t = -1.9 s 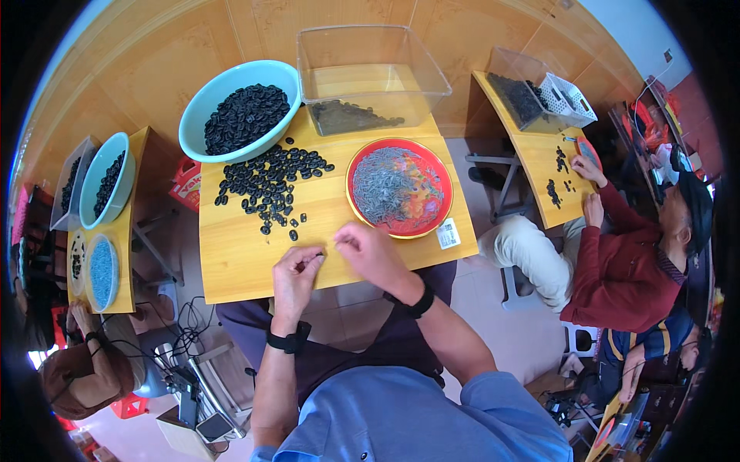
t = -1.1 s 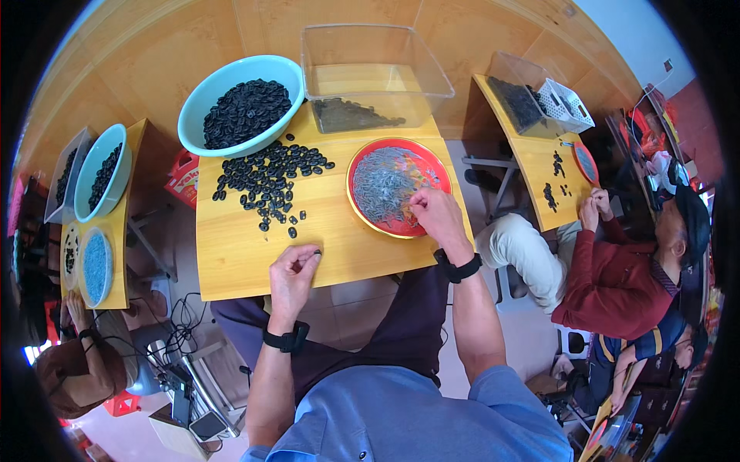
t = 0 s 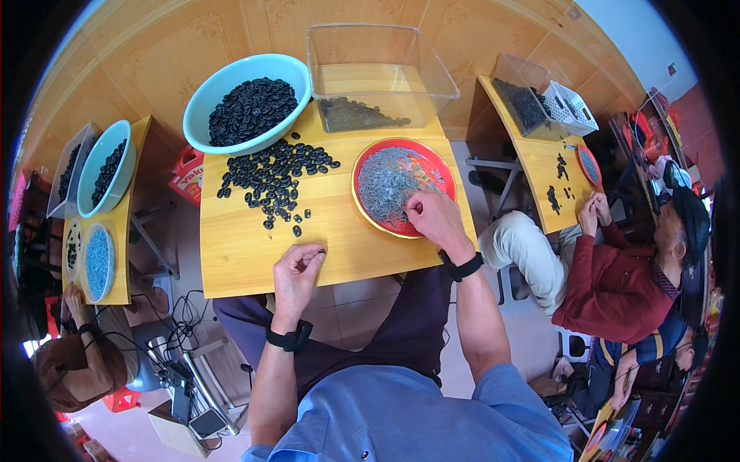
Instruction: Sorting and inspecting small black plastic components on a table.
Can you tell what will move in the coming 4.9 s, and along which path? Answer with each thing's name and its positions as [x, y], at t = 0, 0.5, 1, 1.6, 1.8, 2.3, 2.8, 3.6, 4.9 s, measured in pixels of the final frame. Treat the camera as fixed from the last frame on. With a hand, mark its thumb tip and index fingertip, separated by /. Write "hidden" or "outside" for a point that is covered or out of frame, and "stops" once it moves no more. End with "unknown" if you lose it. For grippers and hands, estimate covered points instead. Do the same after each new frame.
small black plastic insert: [321, 251] [324, 250] [323, 252] [322, 251] [323, 251] [323, 251] [322, 249] [325, 249] [293, 242]
left hand: [321, 256]/[320, 249] [320, 256]/[320, 249] [321, 256]/[321, 249] [322, 256]/[321, 249] [321, 257]/[321, 250] [321, 256]/[321, 249] [321, 252]/[319, 241] [322, 253]/[321, 246] [291, 241]/[291, 235]
right hand: [416, 209]/[415, 207] [411, 207]/[412, 205] [412, 207]/[413, 205] [417, 206]/[415, 207] [411, 210]/[412, 209] [416, 204]/[418, 203] [349, 239]/[347, 232] [335, 247]/[332, 242] [327, 242]/[321, 230]

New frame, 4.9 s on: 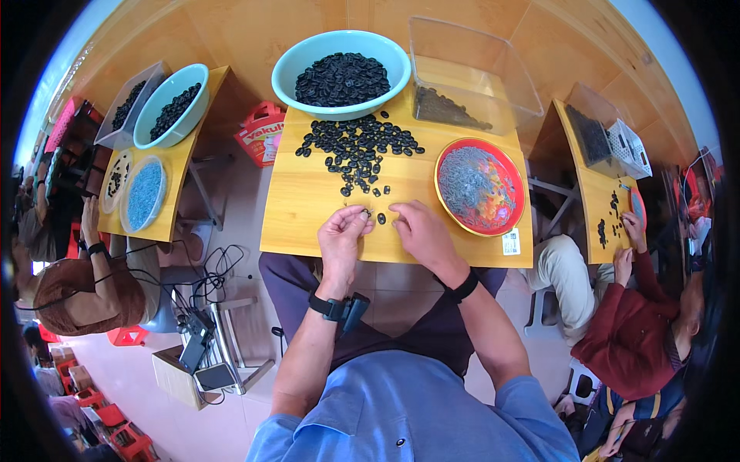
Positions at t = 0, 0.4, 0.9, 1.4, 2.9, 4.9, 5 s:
small black plastic insert: [364, 215] [368, 217] [376, 219] [379, 221] hidden hidden hidden
black oval plastic shell: [382, 218] [382, 218] [388, 216] [385, 218] [390, 230] hidden hidden
left hand: [363, 214]/[363, 208] [366, 217]/[366, 210] [373, 220]/[371, 214] [376, 220]/[375, 216] [389, 240]/[388, 223] [350, 208]/[348, 204] [349, 207]/[347, 203]
right hand: [398, 222]/[394, 210] [385, 220]/[386, 216] [390, 220]/[385, 217] [389, 220]/[383, 218] [393, 225]/[395, 220] [383, 188]/[382, 186] [383, 189]/[382, 187]

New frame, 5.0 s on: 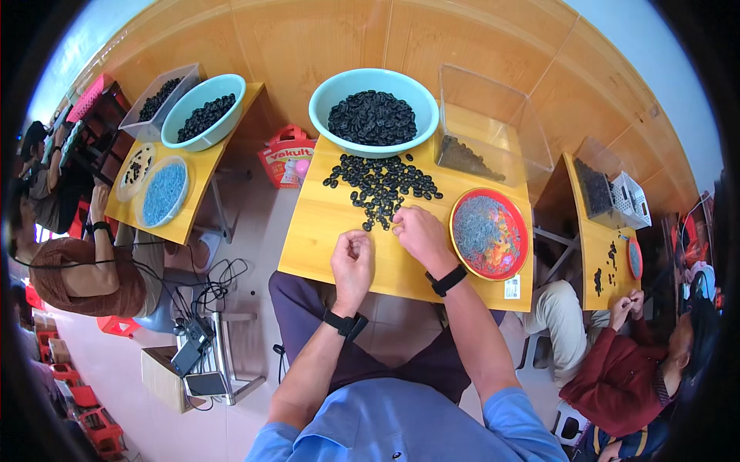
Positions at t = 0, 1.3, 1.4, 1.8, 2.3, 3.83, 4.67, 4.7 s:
small black plastic insert: [393, 225] [384, 248] [385, 249] [386, 250] [387, 248] [392, 252] [348, 228] [350, 228]
left hand: [367, 239]/[366, 235] [378, 249]/[377, 245] [380, 250]/[379, 246] [383, 253]/[381, 247] [386, 251]/[385, 243] [388, 254]/[388, 250] [348, 231]/[345, 224] [349, 231]/[345, 225]
right hand: [400, 226]/[400, 224] [485, 239]/[484, 237] [498, 241]/[496, 239] [492, 251]/[488, 249] [486, 249]/[487, 247] [401, 254]/[398, 255] [369, 225]/[371, 221] [369, 226]/[370, 220]

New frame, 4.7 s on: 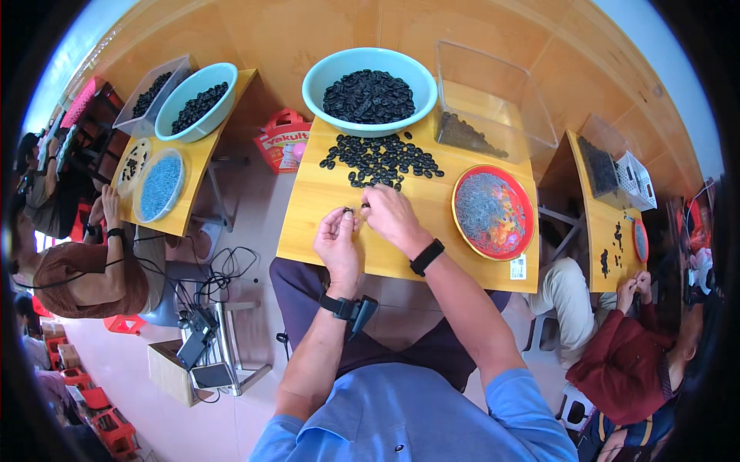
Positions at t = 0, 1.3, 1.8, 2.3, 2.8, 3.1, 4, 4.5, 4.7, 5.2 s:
small black plastic insert: [348, 210] [390, 224] [389, 225] [389, 226] hidden hidden hidden hidden hidden hidden
black oval plastic shell: [365, 206] [396, 222] [393, 223] [394, 224] [403, 241] [399, 243] [418, 240] hidden hidden hidden
small black plastic insert: [405, 208] [405, 208] [405, 208] [405, 208] [405, 208] [405, 208] [405, 208] [408, 208] [408, 209] [388, 226]
left hand: [347, 214]/[344, 207] [387, 227]/[384, 221] [386, 226]/[386, 222] [388, 228]/[386, 223] [404, 252]/[401, 234] [406, 253]/[400, 238] [408, 250]/[403, 235] [380, 224]/[379, 218] [383, 225]/[383, 221] [384, 232]/[383, 224]
right hand: [368, 208]/[369, 202] [404, 225]/[400, 216] [402, 226]/[397, 218] [401, 226]/[396, 221] [408, 237]/[407, 229] [407, 240]/[407, 232] [419, 230]/[415, 228] [413, 201]/[409, 194] [412, 209]/[410, 206] [397, 227]/[395, 221]

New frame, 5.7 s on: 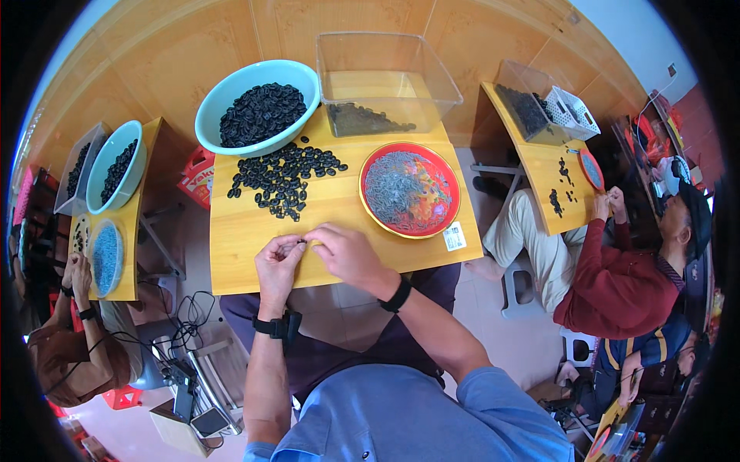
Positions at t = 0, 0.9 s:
right hand: [318, 243]/[316, 239] [417, 209]/[415, 209]

